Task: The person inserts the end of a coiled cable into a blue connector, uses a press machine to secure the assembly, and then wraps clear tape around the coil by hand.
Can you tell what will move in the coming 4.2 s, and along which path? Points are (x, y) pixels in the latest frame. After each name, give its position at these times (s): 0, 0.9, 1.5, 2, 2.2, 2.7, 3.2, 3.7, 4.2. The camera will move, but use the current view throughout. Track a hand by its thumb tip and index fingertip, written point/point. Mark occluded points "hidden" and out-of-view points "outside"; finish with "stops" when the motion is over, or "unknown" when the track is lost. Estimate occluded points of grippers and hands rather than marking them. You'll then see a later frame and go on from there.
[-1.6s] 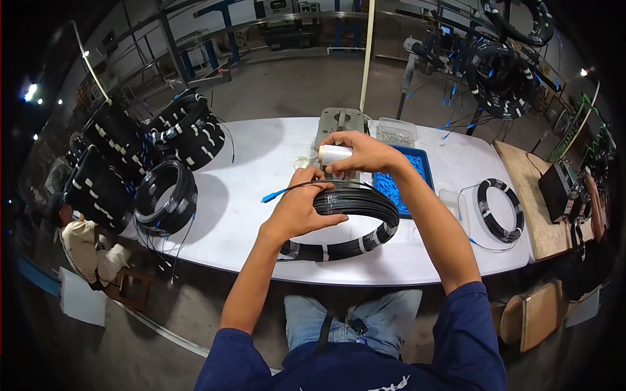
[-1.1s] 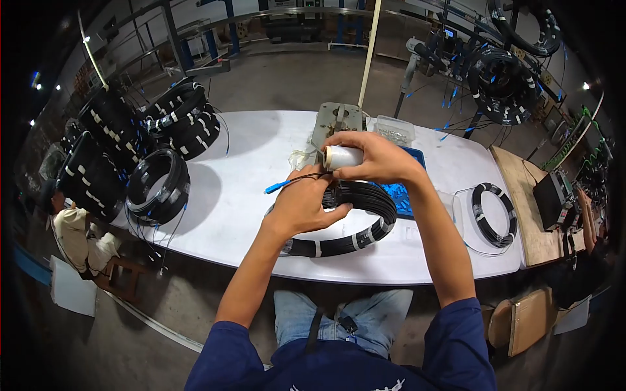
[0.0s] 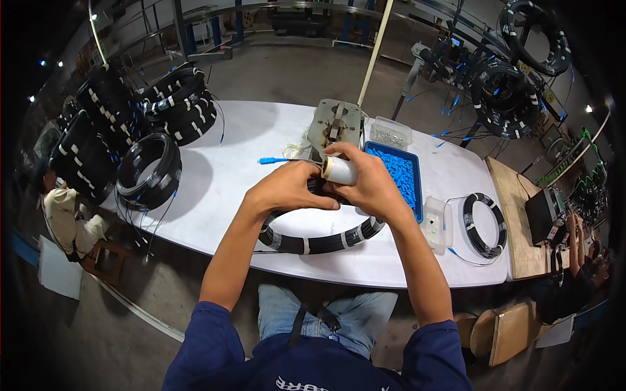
roll of clear tape: (339, 171) (353, 145) (336, 165) (340, 169) (341, 171) (344, 170) (350, 165) (352, 138) (359, 135)
black cable coil with blue connectors: (322, 217) (328, 213) (328, 215) (331, 220) stops
left hand: (336, 209)/(329, 190) (339, 170)/(329, 171) (349, 168)/(325, 169) (346, 176)/(338, 172) (344, 177)/(337, 169) (350, 178)/(336, 169) (346, 185)/(337, 175) (335, 184)/(336, 184) (337, 179)/(337, 174)
right hand: (326, 189)/(329, 153) (347, 155)/(346, 138) (345, 162)/(338, 150) (352, 179)/(344, 161) (359, 155)/(354, 145) (365, 165)/(361, 155) (353, 181)/(356, 160) (351, 155)/(362, 129) (357, 153)/(369, 137)

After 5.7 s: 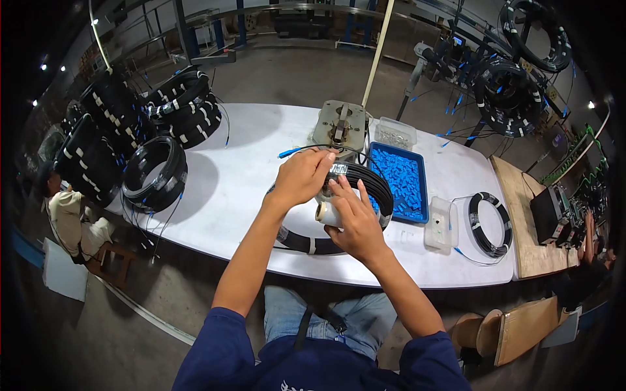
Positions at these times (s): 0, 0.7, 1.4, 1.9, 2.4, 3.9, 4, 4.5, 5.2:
roll of clear tape: (331, 214) (323, 220) hidden hidden hidden (347, 145) (347, 143) (354, 146) (352, 150)
black cable coil with blue connectors: (331, 209) (325, 210) (329, 217) (332, 219) (331, 218) (335, 220) (335, 219) (334, 214) (343, 217)
left hand: (329, 153)/(330, 154) (336, 185)/(331, 173) (347, 193)/(331, 186) (325, 206)/(351, 179) (323, 196)/(330, 179) (354, 214)/(324, 165) (353, 208)/(322, 161) (352, 187)/(328, 148) (353, 163)/(345, 128)
right hand: (330, 226)/(331, 203) (323, 235)/(317, 203) (331, 203)/(327, 195) (325, 198)/(327, 181) (330, 203)/(329, 188) (351, 144)/(337, 149) (353, 140)/(340, 144) (360, 142)/(346, 143) (359, 142)/(348, 154)

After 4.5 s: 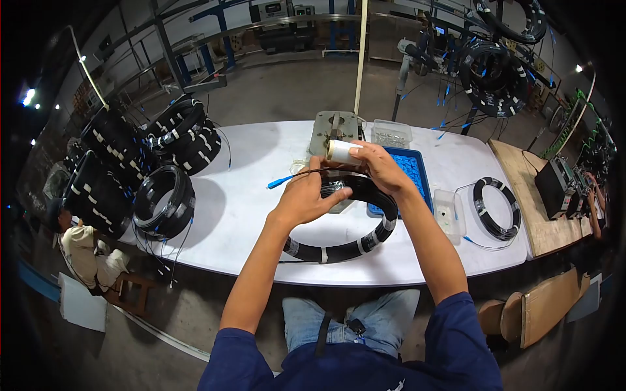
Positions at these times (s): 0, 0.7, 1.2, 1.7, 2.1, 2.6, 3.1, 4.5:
roll of clear tape: (345, 152) (344, 157) (340, 159) (331, 157) (331, 156) (336, 162) (322, 161) (336, 154)
left hand: (350, 192)/(323, 158) (346, 169)/(335, 137) (341, 165)/(331, 144) (337, 169)/(330, 149) (333, 161)/(332, 148) (338, 168)/(337, 154) (326, 165)/(323, 154) (339, 158)/(336, 152)
right hand: (350, 148)/(338, 151) (349, 149)/(342, 161) (350, 180)/(346, 147) (342, 169)/(344, 143) (367, 148)/(365, 138) (367, 159)/(360, 153) (379, 150)/(374, 146) (342, 175)/(336, 141)

